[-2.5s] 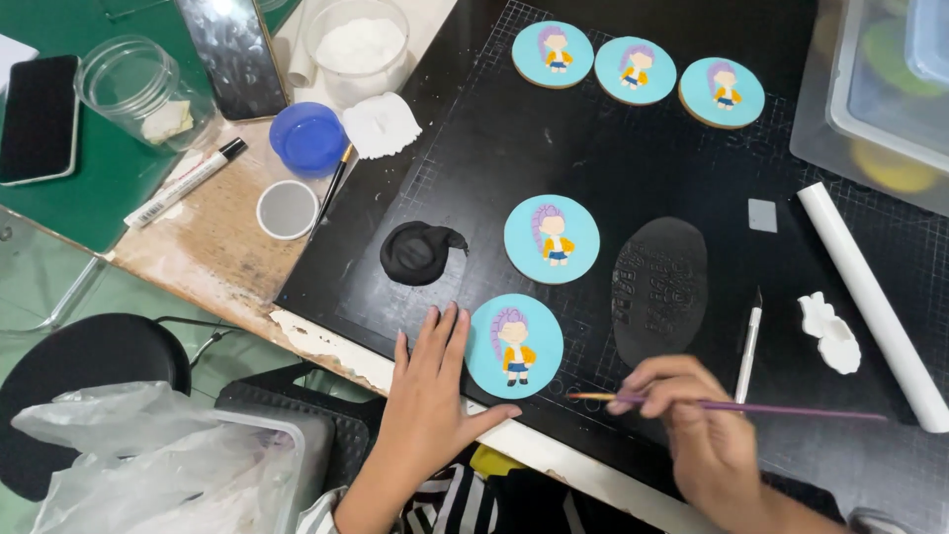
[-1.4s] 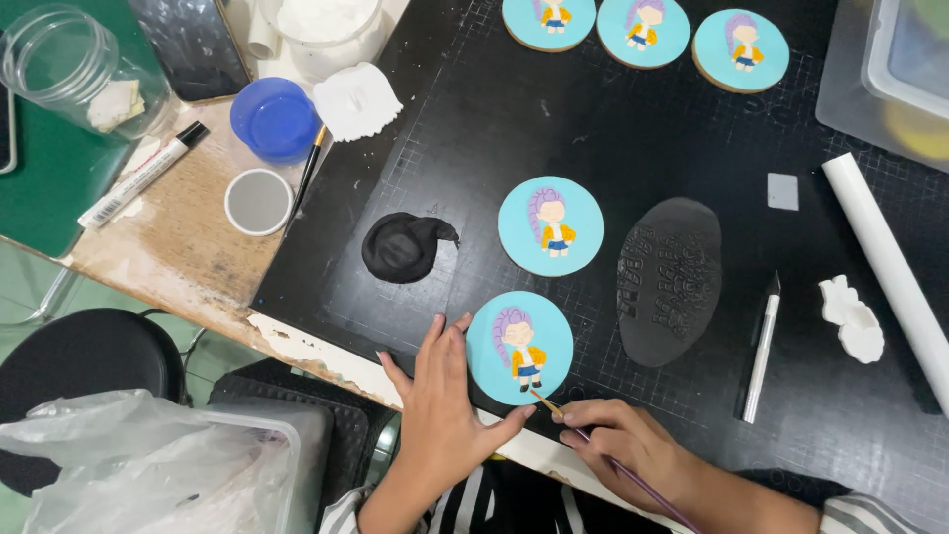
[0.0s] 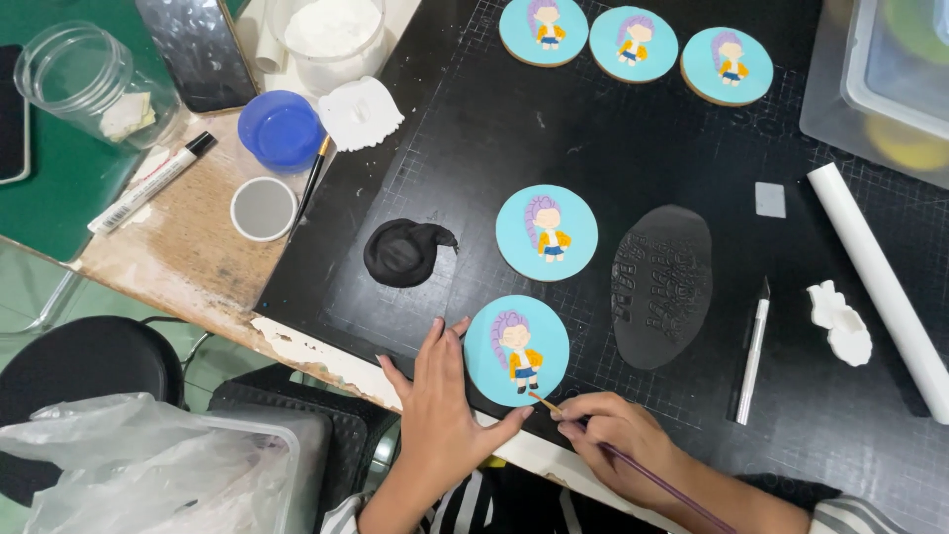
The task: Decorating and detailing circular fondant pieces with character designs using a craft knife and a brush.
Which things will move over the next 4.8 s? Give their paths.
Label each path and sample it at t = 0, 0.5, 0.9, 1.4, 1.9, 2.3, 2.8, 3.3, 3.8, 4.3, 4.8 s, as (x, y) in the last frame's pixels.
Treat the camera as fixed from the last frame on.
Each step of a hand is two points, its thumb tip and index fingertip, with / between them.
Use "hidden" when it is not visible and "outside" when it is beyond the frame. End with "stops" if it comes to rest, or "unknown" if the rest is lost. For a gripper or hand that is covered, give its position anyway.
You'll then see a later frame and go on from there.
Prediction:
purple-handled paintbrush: (635, 464) (635, 463) (638, 467) (637, 457) (716, 340) (354, 100) (319, 115) (327, 95) (446, 89) (635, 465) (611, 471)
right hand: (569, 431)/(593, 448) (566, 429)/(591, 446) (567, 430)/(591, 450) (573, 425)/(591, 446) (635, 338)/(636, 327) (332, 108)/(326, 112) (294, 122)/(289, 130) (303, 100)/(309, 112) (415, 93)/(399, 114) (607, 442)/(622, 462) (580, 462)/(582, 445)

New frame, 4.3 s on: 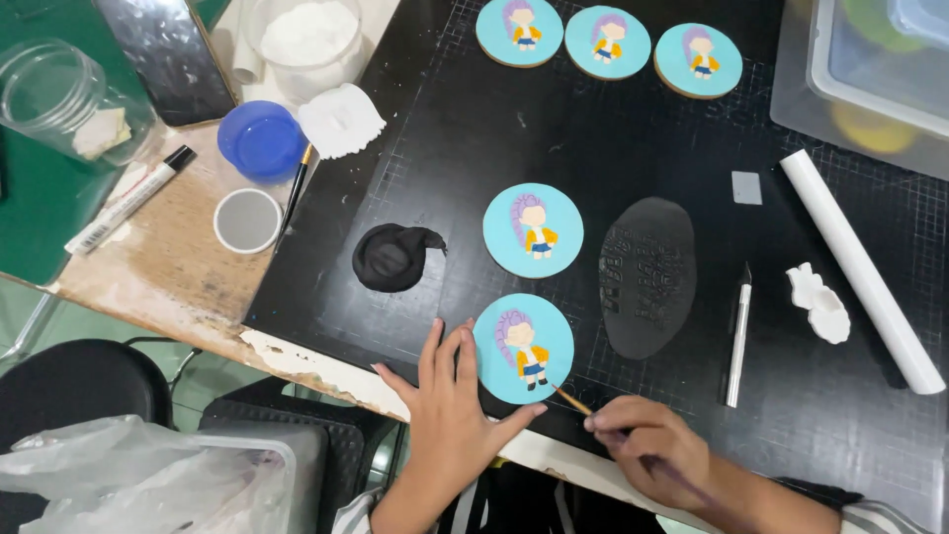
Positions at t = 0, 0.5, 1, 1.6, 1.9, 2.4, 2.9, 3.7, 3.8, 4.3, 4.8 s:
purple-handled paintbrush: (641, 452) (617, 460) (617, 461) (621, 468) (630, 461) (642, 461) (657, 457) (661, 455) (654, 449) (698, 447) (724, 458)
left hand: (544, 408)/(469, 330) (541, 409)/(464, 333) (541, 411)/(462, 336) (541, 410)/(462, 337) (541, 410)/(465, 341) (541, 410)/(464, 343) (541, 410)/(463, 342) (540, 409)/(463, 341) (541, 410)/(464, 344) (549, 411)/(477, 337) (537, 410)/(501, 314)
right hand: (612, 432)/(628, 451) (585, 454)/(587, 437) (578, 449)/(593, 448) (589, 451)/(570, 428) (584, 440)/(587, 434) (584, 434)/(596, 439) (591, 430)/(601, 436) (590, 427)/(600, 433) (589, 424)/(602, 429) (627, 427)/(644, 434) (666, 434)/(689, 445)

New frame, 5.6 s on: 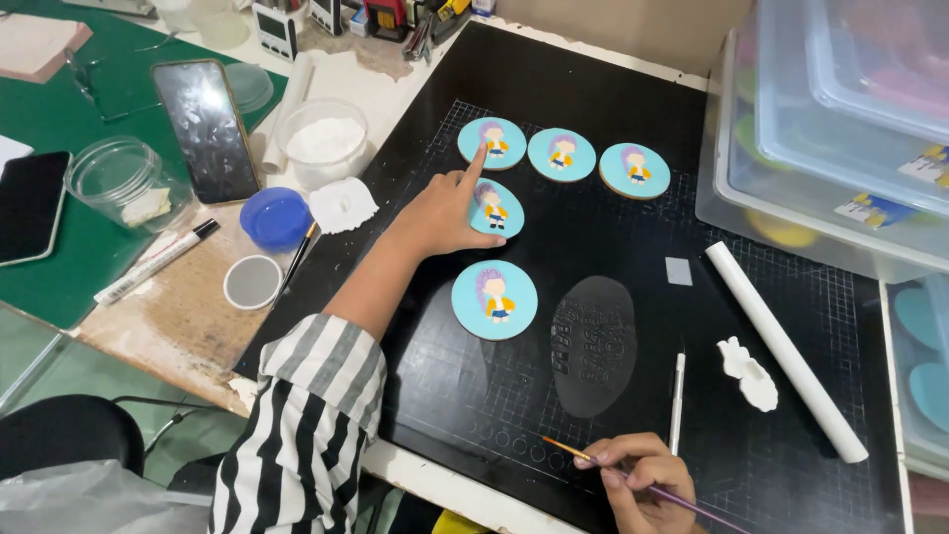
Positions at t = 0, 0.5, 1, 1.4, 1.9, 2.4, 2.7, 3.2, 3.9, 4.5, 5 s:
purple-handled paintbrush: (648, 487) (631, 474) (578, 474) (299, 421) (308, 323) (320, 310) stops
blue fondant disc with shoeless girl: (494, 300) (494, 300) (498, 308) (502, 329) (501, 325) (504, 346) (505, 348) (487, 363) (486, 358) stops
silver craft knife: (678, 398) (678, 398) (678, 398) (678, 398) (678, 398) (678, 398) (680, 406) (744, 382) (652, 356) (641, 324) (691, 295)
left hand: (501, 245)/(483, 144) (496, 250)/(468, 166) (519, 352)/(494, 262) (514, 377)/(491, 291) (513, 368)/(487, 291) (511, 400)/(489, 301) (509, 405)/(488, 308) (495, 420)/(470, 326) (497, 413)/(459, 329) (437, 354)/(442, 331) (435, 394)/(431, 388)
right hand: (605, 471)/(627, 482) (595, 460)/(607, 468) (561, 465)/(549, 471) (324, 383)/(311, 395) (328, 293)/(314, 289) (678, 403)/(636, 382) (731, 434)/(676, 409) (718, 384)/(730, 371) (596, 343)/(619, 349) (595, 336)/(608, 328) (645, 314)/(661, 295)

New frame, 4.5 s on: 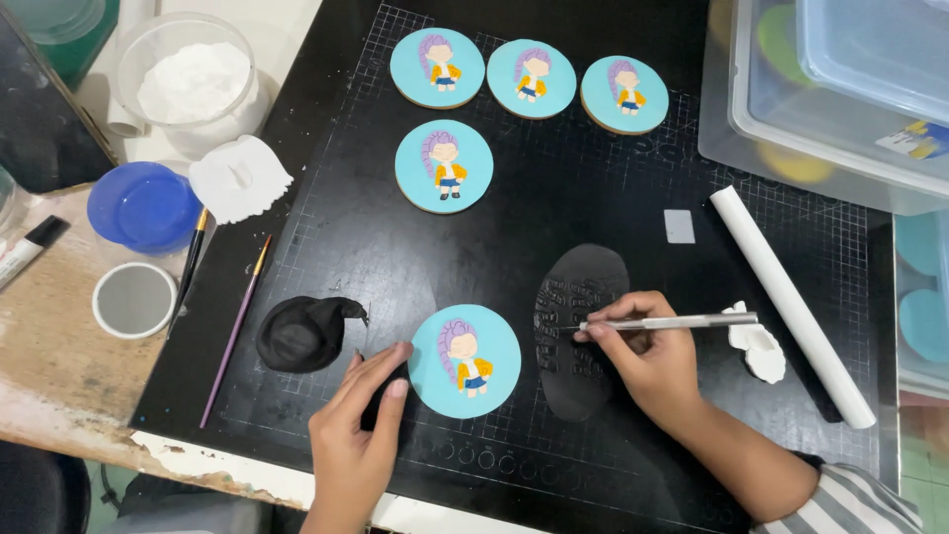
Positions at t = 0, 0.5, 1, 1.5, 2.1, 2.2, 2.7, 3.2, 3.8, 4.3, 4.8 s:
silver craft knife: (660, 323) (728, 289) (703, 367) (738, 423) stops
yellow cloth: hidden hidden (450, 527) outside outside outside outside outside outside outside outside
left hand: (401, 386)/(405, 350) (405, 451)/(399, 431) outside outside/(425, 521) outside outside outside outside outside outside outside
right hand: (596, 327)/(612, 317) (657, 298)/(677, 273) (686, 384)/(706, 332) outside/(695, 492) outside outside outside outside/(436, 527) outside outside outside

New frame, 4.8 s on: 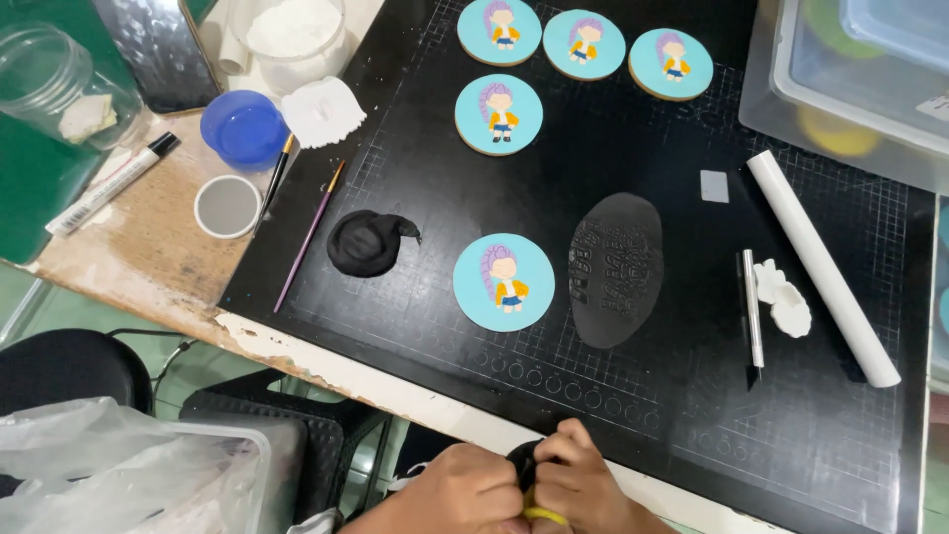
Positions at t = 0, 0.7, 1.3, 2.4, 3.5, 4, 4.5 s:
silver craft knife: (753, 317) (749, 305) (763, 216) (680, 215) (668, 220) (668, 228) (669, 229)
left hand: (525, 497)/(486, 510) (466, 481)/(480, 458) (450, 345)/(468, 328) (444, 279)/(436, 253) (441, 280)/(432, 254) stops
right hand: (523, 503)/(554, 506) (751, 334)/(765, 324) (752, 230)/(740, 225) (634, 250)/(656, 239) (621, 254)/(638, 246) (618, 259)/(635, 253) (617, 259)/(634, 255)

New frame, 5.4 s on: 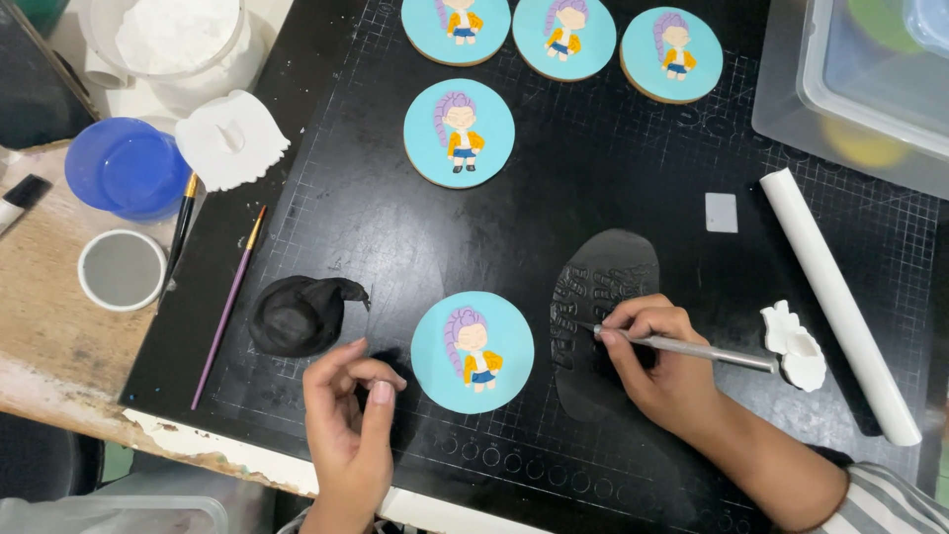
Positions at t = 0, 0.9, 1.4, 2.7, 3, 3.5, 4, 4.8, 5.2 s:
silver craft knife: (679, 347) (677, 353) (677, 356) (673, 393) (667, 390) (666, 392) (667, 397) (665, 259) (650, 281)
right hand: (607, 335)/(629, 335) (605, 337)/(628, 340) (605, 341)/(629, 344) (600, 360)/(627, 379) (596, 359)/(621, 380) (595, 360)/(620, 380) (598, 361)/(624, 379) (618, 292)/(645, 220) (607, 307)/(623, 245)

